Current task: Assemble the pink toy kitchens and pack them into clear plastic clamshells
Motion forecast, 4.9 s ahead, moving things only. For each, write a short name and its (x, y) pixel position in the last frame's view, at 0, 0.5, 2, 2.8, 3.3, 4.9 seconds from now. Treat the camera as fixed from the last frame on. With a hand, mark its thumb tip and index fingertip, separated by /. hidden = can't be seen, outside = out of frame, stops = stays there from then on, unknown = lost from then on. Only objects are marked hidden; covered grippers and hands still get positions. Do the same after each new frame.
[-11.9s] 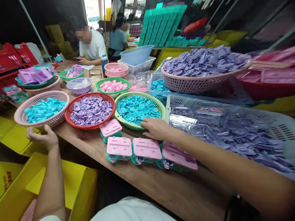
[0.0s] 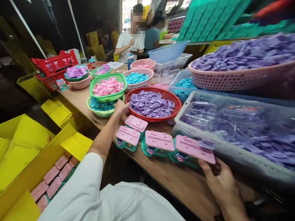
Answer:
blue rectangular toy part: hidden hidden hidden (191, 142) (189, 149) (191, 152)
left hand: (130, 104)/(122, 101) (113, 112)/(112, 108) (197, 75)/(190, 74) (196, 130)/(194, 134) (185, 119)/(187, 122) (133, 104)/(128, 108)
right hand: (198, 157)/(203, 154) (190, 155)/(203, 149) (245, 152)/(238, 145) (198, 139)/(193, 137) (186, 145)/(183, 141) (192, 104)/(188, 106)

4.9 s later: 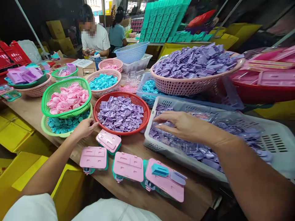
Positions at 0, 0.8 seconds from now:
right hand: (156, 124)/(153, 124) (143, 129)/(141, 130)

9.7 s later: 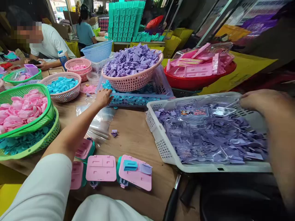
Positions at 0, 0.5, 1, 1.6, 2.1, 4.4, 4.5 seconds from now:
large pink basket of purple parts: (132, 68) (132, 68) (132, 68) (132, 68) (131, 75) (145, 83) (145, 83)
left hand: (113, 97)/(111, 94) (113, 99)/(114, 100) (110, 92)/(110, 92) (113, 106)/(113, 107) (105, 75)/(106, 82) unknown

